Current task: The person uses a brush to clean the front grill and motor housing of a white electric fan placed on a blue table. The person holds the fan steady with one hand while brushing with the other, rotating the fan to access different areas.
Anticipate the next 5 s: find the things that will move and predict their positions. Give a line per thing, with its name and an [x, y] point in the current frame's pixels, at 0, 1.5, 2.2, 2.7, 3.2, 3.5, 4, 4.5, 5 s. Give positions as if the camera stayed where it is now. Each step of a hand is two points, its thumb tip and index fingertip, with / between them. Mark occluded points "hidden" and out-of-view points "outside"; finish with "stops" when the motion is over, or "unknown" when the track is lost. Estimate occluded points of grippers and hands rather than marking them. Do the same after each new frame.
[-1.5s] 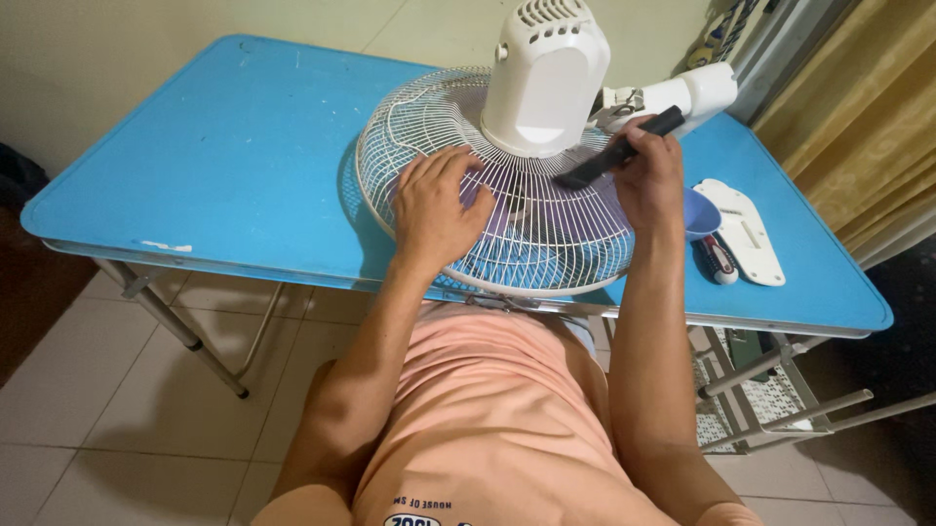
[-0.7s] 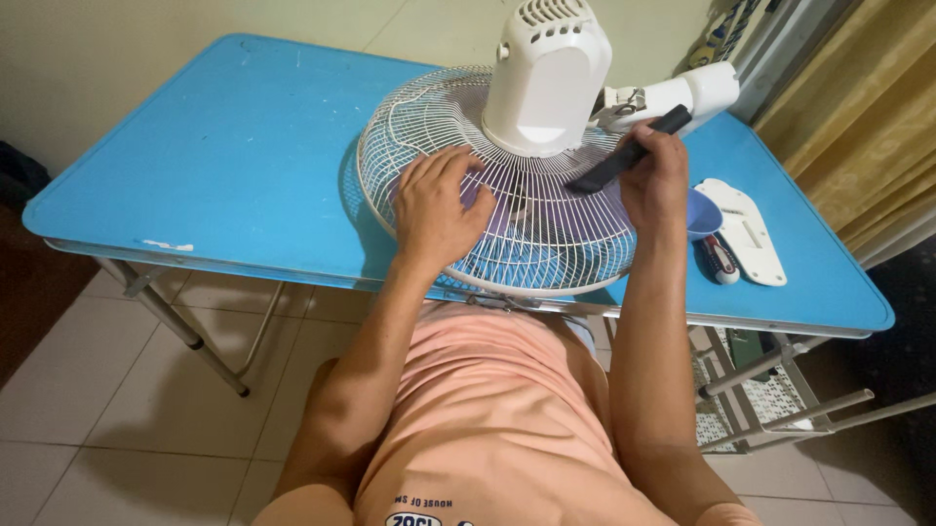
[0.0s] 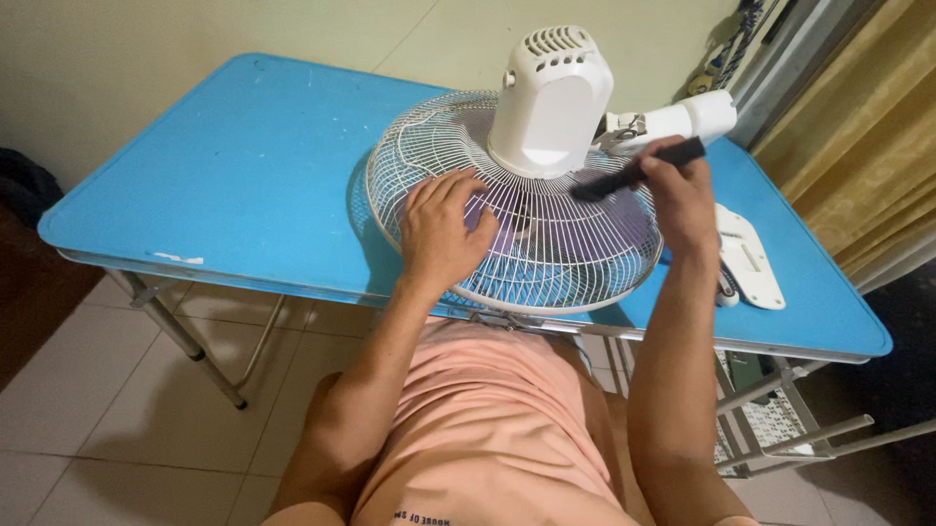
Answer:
black cleaning brush: [639, 169] [648, 158] [645, 158] [649, 157] [669, 161] [631, 151] [638, 151] [672, 159] [679, 160]
right hand: [649, 162]/[648, 156] [653, 161]/[656, 139] [648, 147]/[647, 147] [649, 144]/[658, 141] [671, 151]/[674, 149] [633, 143]/[638, 139] [642, 140]/[647, 139] [674, 140]/[677, 132] [680, 144]/[682, 138]

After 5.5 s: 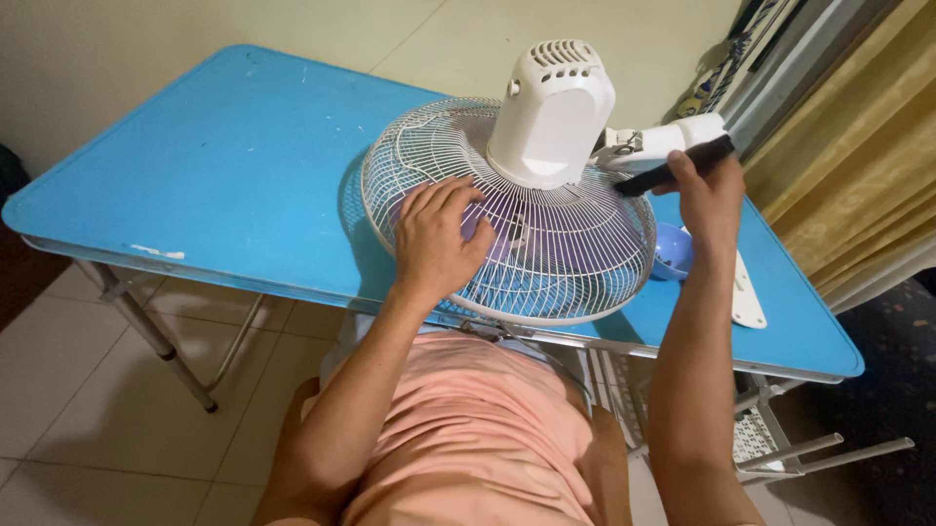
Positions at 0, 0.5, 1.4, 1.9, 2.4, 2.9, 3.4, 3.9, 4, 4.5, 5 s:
white electric fan: [524, 190] [520, 191] [520, 191] [522, 191] [524, 190] [529, 188] [533, 179] [538, 182] [540, 180] [529, 186] [530, 187]
black cleaning brush: [674, 167] [653, 161] [670, 179] [657, 190] [682, 216] [674, 211] [690, 194] [676, 177] [674, 171] [670, 172] [679, 167]
left hand: [481, 222]/[476, 196] [481, 220]/[475, 197] [479, 222]/[474, 196] [476, 222]/[473, 198] [479, 222]/[474, 200] [478, 222]/[475, 198] [479, 222]/[475, 198] [481, 218]/[480, 195] [485, 217]/[481, 194] [616, 222]/[613, 196] [620, 211]/[606, 202]
right hand: [674, 155]/[677, 153] [654, 150]/[664, 145] [676, 170]/[677, 164] [660, 188]/[665, 178] [685, 218]/[690, 208] [678, 206]/[682, 199] [688, 192]/[696, 191] [679, 164]/[685, 165] [673, 163]/[680, 167] [671, 160]/[674, 162] [674, 158]/[681, 168]

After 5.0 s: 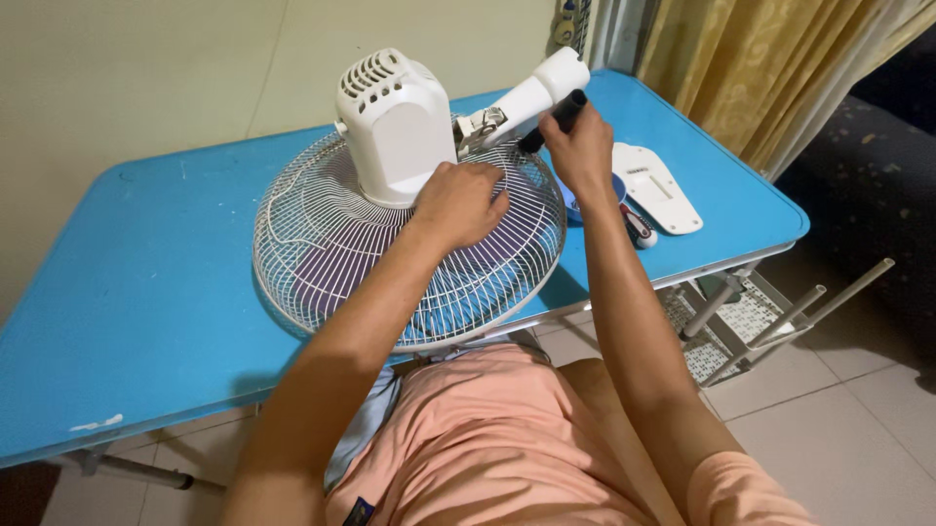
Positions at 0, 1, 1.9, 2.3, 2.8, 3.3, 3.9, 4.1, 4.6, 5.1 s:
white electric fan: [411, 207] [413, 206] [422, 210] [417, 210] [414, 211] [411, 212] [410, 209] [407, 209] [387, 211] [388, 216]
black cleaning brush: [553, 123] [546, 139] [566, 154] [562, 161] [591, 169] [595, 187] [565, 202] [582, 207] [579, 200] [582, 221]
left hand: [504, 196]/[491, 190] [506, 209]/[490, 192] [495, 256]/[474, 209] [493, 257]/[474, 212] [493, 257]/[472, 213] [492, 257]/[471, 212] [489, 252]/[469, 208] [479, 250]/[460, 213] [461, 286]/[442, 254] [456, 304]/[430, 269]
right hand: [543, 117]/[557, 122] [540, 135]/[550, 131] [560, 149]/[572, 146] [557, 158]/[566, 155] [585, 165]/[597, 166] [589, 181]/[601, 176] [559, 203]/[570, 192] [575, 206]/[585, 196] [569, 194]/[576, 185] [573, 220]/[580, 207]

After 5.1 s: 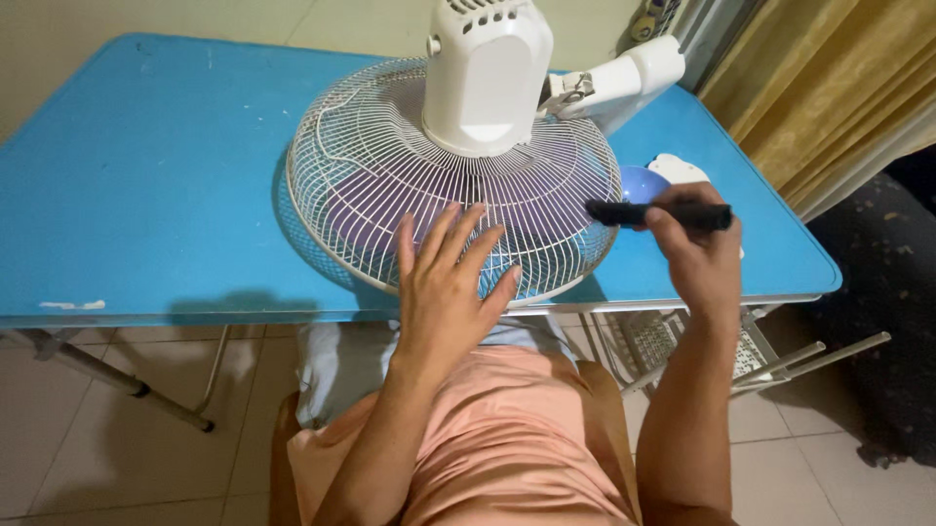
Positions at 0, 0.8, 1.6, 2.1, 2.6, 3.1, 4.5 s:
white electric fan: [467, 159] [472, 156] [477, 156] [483, 161] [481, 155] stops
black cleaning brush: [658, 215] [633, 198] [628, 195] [642, 206] [656, 208] [654, 211] [641, 186]
left hand: [515, 270]/[496, 227] [474, 260]/[422, 211] [529, 295]/[472, 225] [471, 288]/[418, 217] [479, 279]/[423, 218] [501, 278]/[440, 225] [500, 285]/[428, 226]
right hand: [650, 211]/[659, 199] [620, 200]/[634, 188] [616, 196]/[629, 184] [625, 208]/[640, 193] [638, 206]/[649, 194] [634, 208]/[644, 194] [623, 185]/[630, 173]

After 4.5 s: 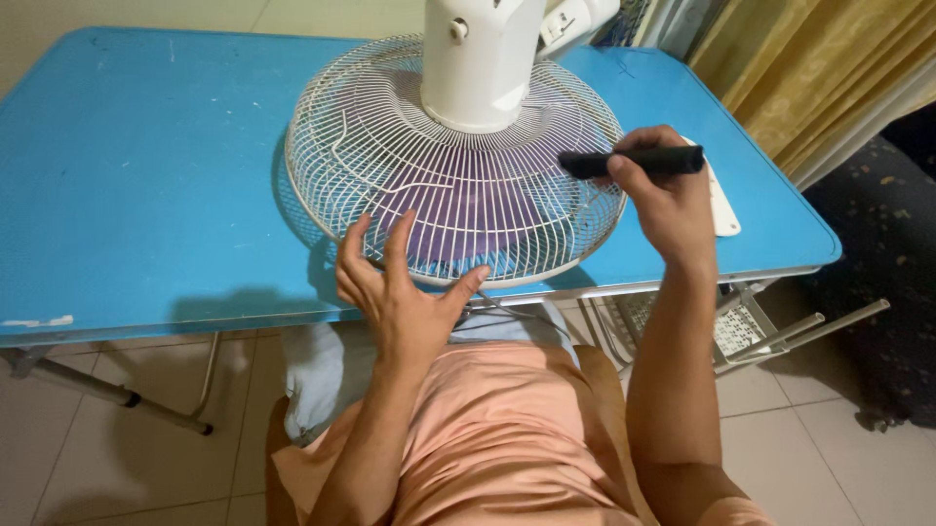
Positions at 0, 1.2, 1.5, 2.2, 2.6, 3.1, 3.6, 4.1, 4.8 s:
black cleaning brush: [632, 164] [628, 153] [631, 162] [659, 183] [648, 183] [647, 183] [636, 193] [627, 192] [621, 191]
left hand: [488, 273]/[410, 214] [488, 269]/[399, 205] [484, 268]/[392, 206] [475, 269]/[399, 205] [473, 270]/[396, 205] [467, 268]/[394, 197] [465, 270]/[395, 200] [463, 272]/[395, 205] [461, 274]/[393, 208]
right hand: [613, 163]/[620, 150] [611, 154]/[618, 140] [610, 164]/[620, 150] [637, 183]/[642, 176] [626, 180]/[634, 169] [623, 181]/[629, 168] [611, 193]/[616, 179] [607, 195]/[608, 184] [601, 193]/[605, 181]

